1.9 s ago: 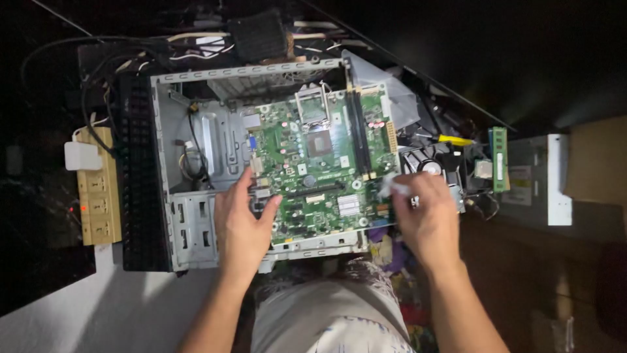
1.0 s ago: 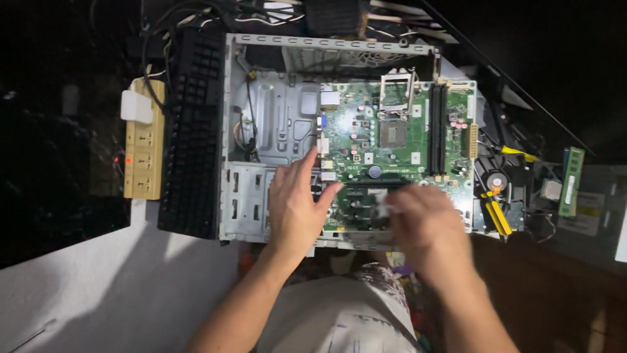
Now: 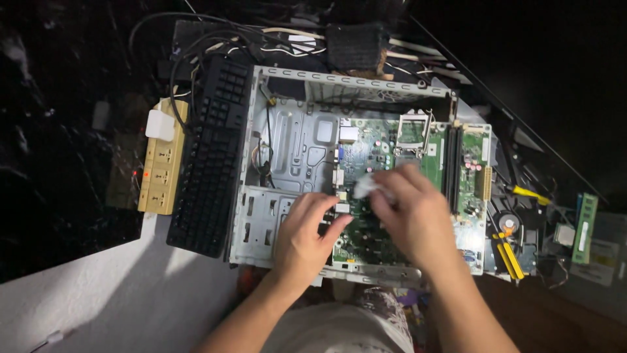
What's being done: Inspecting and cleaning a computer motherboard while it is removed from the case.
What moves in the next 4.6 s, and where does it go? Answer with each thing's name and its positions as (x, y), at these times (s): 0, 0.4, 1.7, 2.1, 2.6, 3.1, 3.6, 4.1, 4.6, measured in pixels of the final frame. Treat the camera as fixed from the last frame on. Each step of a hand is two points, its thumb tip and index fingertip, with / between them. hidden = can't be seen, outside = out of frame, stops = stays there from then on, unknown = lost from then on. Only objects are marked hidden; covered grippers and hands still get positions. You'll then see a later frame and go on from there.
green motherboard: (411, 194) (410, 193) (408, 190) (401, 190) (401, 190) (401, 190) (401, 190) (401, 190) (398, 196)
crumpled white tissue: (367, 186) (389, 165) hidden (387, 166) (516, 242) (532, 193) (505, 167) (480, 143) (480, 143)
small black brush: hidden hidden hidden hidden hidden hidden hidden (568, 241) (364, 147)
left hand: (350, 218)/(335, 199) (348, 212)/(335, 196) (335, 158)/(334, 130) (348, 152)/(342, 119) (549, 253)/(551, 246) (609, 216)/(608, 195) (545, 172)/(550, 147) (550, 192)/(532, 193) (355, 184)/(325, 147)
right hand: (374, 196)/(374, 180) (401, 166)/(392, 154) (350, 142)/(353, 141) (406, 165)/(410, 148) (574, 261)/(575, 252) (596, 226)/(601, 201) (558, 248)/(572, 244) (559, 244)/(564, 239) (375, 161)/(378, 148)

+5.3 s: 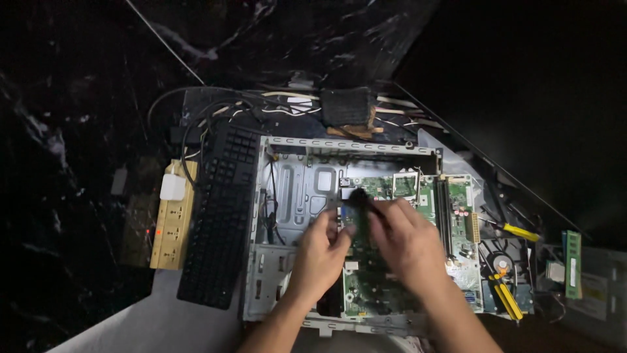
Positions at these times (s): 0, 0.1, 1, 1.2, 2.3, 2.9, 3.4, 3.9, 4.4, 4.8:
green motherboard: (409, 245) (408, 243) (405, 240) (397, 241) (383, 190) (353, 205) (364, 208) (366, 196) (373, 194) (366, 191)
small black brush: (362, 201) (357, 203) (443, 199) (430, 208) (401, 188) (474, 242) (507, 268) hidden hidden hidden
left hand: (350, 228)/(342, 216) (349, 227)/(342, 217) (391, 233)/(374, 205) (399, 246)/(380, 186) (395, 217)/(381, 171) (363, 241)/(338, 200) (378, 231)/(352, 184) (385, 228)/(362, 184) (389, 221)/(370, 179) (381, 218)/(358, 178)
right hand: (367, 217)/(369, 205) (371, 217)/(374, 204) (484, 218)/(502, 194) (485, 244)/(496, 219) (449, 235)/(456, 211) (488, 267)/(501, 256) (539, 288)/(542, 286) (462, 224)/(453, 222) (454, 207)/(448, 191) (443, 205)/(449, 194)

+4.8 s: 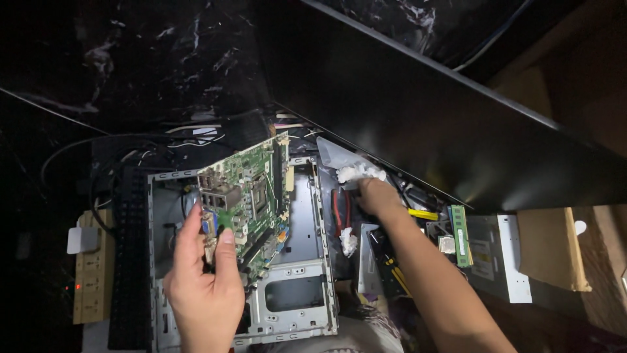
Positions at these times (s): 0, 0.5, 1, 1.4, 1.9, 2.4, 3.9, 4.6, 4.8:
green motherboard: (245, 211) (255, 211) (249, 224) (247, 226) (245, 224) (245, 219) (245, 209) (283, 211) (256, 213)
small black brush: hidden hidden hidden hidden hidden hidden (400, 249) (417, 260) (405, 255)
black and orange screwdriver: hidden (379, 198) (298, 271) (276, 296) (311, 279) (356, 241) (397, 191) (365, 217) (365, 217)
left hand: (230, 236)/(198, 207) (238, 236)/(210, 202) (230, 241)/(211, 213) (234, 240)/(216, 213) (234, 243)/(215, 216) (229, 248)/(214, 223) (225, 249)/(201, 236) (261, 261)/(247, 247) (237, 268)/(220, 257)
right hand: (358, 200)/(362, 189) (391, 200)/(391, 190) (336, 262)/(336, 242) (325, 274)/(328, 256) (356, 259)/(358, 242) (398, 229)/(396, 215) (395, 194)/(396, 182) (417, 281)/(418, 259) (406, 265)/(408, 252)

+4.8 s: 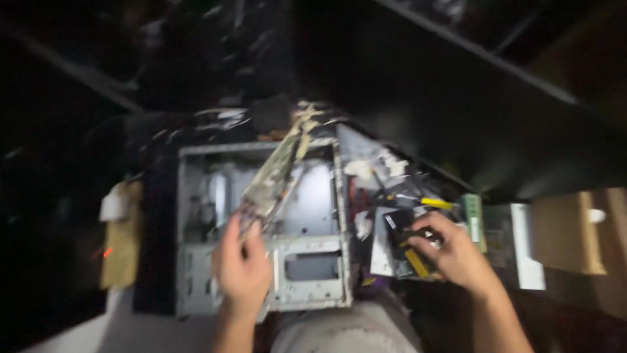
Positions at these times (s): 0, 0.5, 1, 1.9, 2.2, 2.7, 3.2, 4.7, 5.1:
green motherboard: (277, 176) (271, 173) (271, 180) (291, 184) (287, 181) (298, 176) (318, 196) (297, 240) (302, 229)
small black brush: (416, 235) (361, 207) (361, 211) (320, 166) (295, 190) (319, 160) (385, 147) (289, 187) (292, 174)
left hand: (258, 226)/(243, 214) (245, 224)/(229, 208) (247, 227)/(234, 208) (263, 230)/(254, 209) (260, 222)/(248, 201) (273, 215)/(268, 187) (281, 206)/(275, 165) (265, 200)/(265, 172) (257, 200)/(255, 170)
right hand: (417, 242)/(419, 231) (360, 223)/(357, 202) (365, 226)/(356, 185) (327, 205)/(303, 183) (326, 208)/(305, 188) (334, 186)/(326, 171) (399, 163)/(418, 147) (315, 176)/(310, 165) (316, 164)/(310, 151)

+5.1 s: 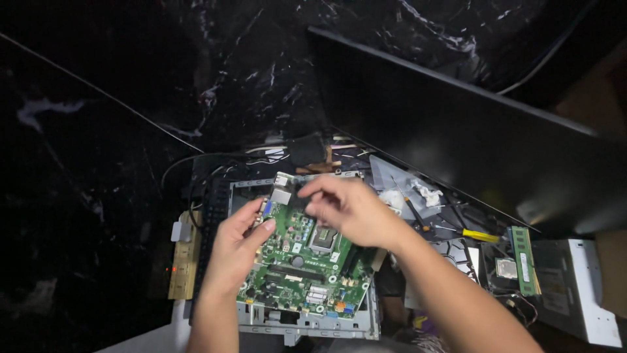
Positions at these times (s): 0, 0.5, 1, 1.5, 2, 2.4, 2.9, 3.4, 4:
green motherboard: (312, 250) (314, 246) (313, 244) (313, 240) (304, 236) (310, 240) (313, 239) (308, 244) (306, 244)
small black brush: (302, 201) (325, 158) (314, 164) (321, 178) (321, 180) (325, 182) (325, 166) (314, 199) (332, 196)
left hand: (273, 223)/(273, 198) (273, 224)/(273, 199) (275, 229)/(275, 205) (274, 237)/(272, 213) (276, 244)/(273, 216) (277, 246)/(276, 217) (274, 244)/(272, 213) (274, 241)/(268, 214) (268, 237)/(262, 213)
right hand: (315, 192)/(311, 181) (335, 166)/(335, 149) (332, 176)/(320, 168) (308, 196)/(305, 190) (308, 201)/(301, 197) (309, 200)/(304, 196) (338, 169)/(325, 163) (321, 218)/(319, 201) (358, 215)/(339, 190)

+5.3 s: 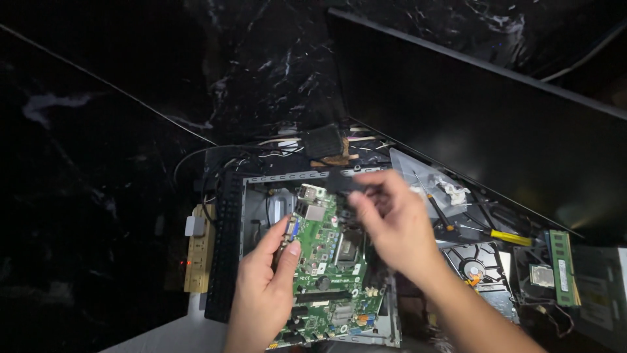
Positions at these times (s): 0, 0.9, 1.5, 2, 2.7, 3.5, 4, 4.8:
green motherboard: (331, 265) (335, 273) (333, 277) (336, 287) (335, 287) (335, 291) (333, 288) (337, 281)
small black brush: (344, 183) (352, 200) (344, 208) (361, 183) (422, 241) (356, 228) (356, 217) (381, 208)
left hand: (298, 244)/(292, 218) (301, 251)/(293, 221) (302, 254)/(294, 222) (301, 257)/(293, 228) (299, 261)/(288, 231) (291, 266)/(281, 237) (293, 265)/(286, 236) (295, 269)/(287, 239)
right hand: (353, 199)/(359, 183) (365, 187)/(370, 171) (350, 228)/(346, 214) (367, 207)/(363, 195) (445, 243)/(416, 222) (364, 242)/(356, 228) (362, 227)/(364, 207) (380, 222)/(380, 206)

